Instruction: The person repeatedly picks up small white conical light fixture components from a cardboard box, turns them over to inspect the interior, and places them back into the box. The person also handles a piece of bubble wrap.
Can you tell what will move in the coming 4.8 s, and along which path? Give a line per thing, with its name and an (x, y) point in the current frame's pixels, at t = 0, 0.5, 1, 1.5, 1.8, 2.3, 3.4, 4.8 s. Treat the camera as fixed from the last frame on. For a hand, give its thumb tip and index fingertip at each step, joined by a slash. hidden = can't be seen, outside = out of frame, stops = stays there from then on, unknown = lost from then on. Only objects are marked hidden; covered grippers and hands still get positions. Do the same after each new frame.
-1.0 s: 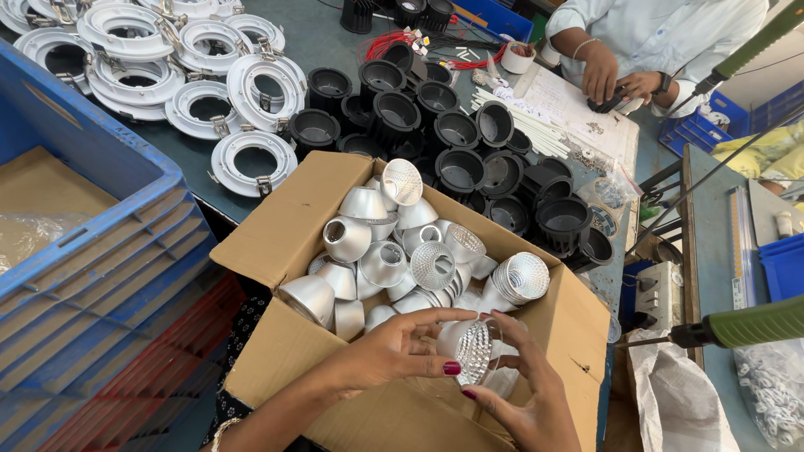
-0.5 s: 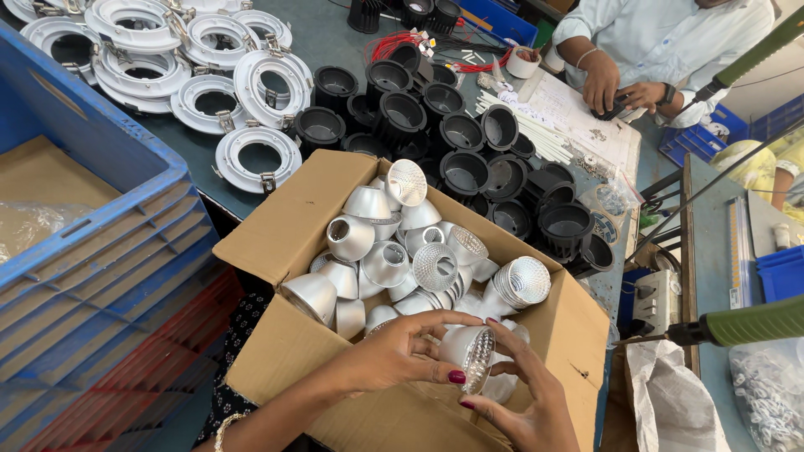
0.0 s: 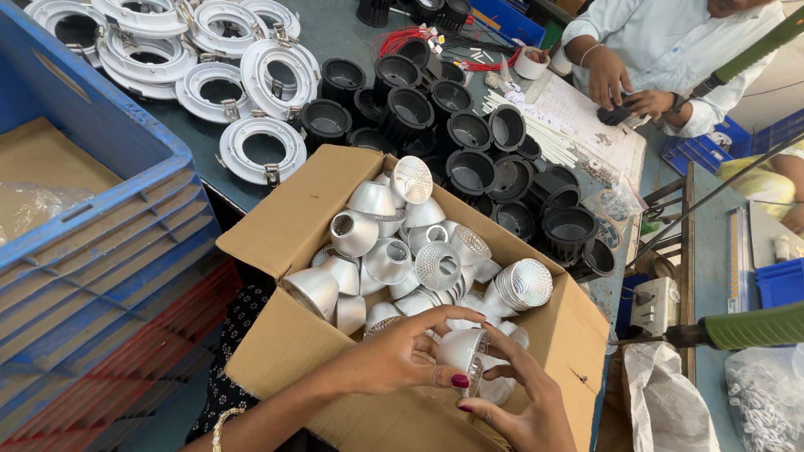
silver-white conical reflector: (462, 358) (448, 336) (449, 341) (442, 347) (443, 344) (425, 252) (414, 229) (414, 229)
silver-white conical reflector: (382, 321) (382, 321) (382, 321) (382, 321) (382, 321) (382, 321) (397, 329) (478, 384)
left hand: (464, 387)/(483, 321) (445, 326)/(457, 308) (439, 319)/(448, 315) (425, 303)/(453, 320) (425, 295)/(453, 318) (447, 280)/(428, 233) (396, 321)/(398, 315) (429, 306)/(447, 291)
right hand: (461, 403)/(490, 327) (441, 366)/(463, 313) (437, 367)/(458, 323) (425, 376)/(447, 319) (428, 371)/(448, 322) (471, 359)/(482, 321) (450, 393)/(446, 332) (445, 390)/(449, 334)

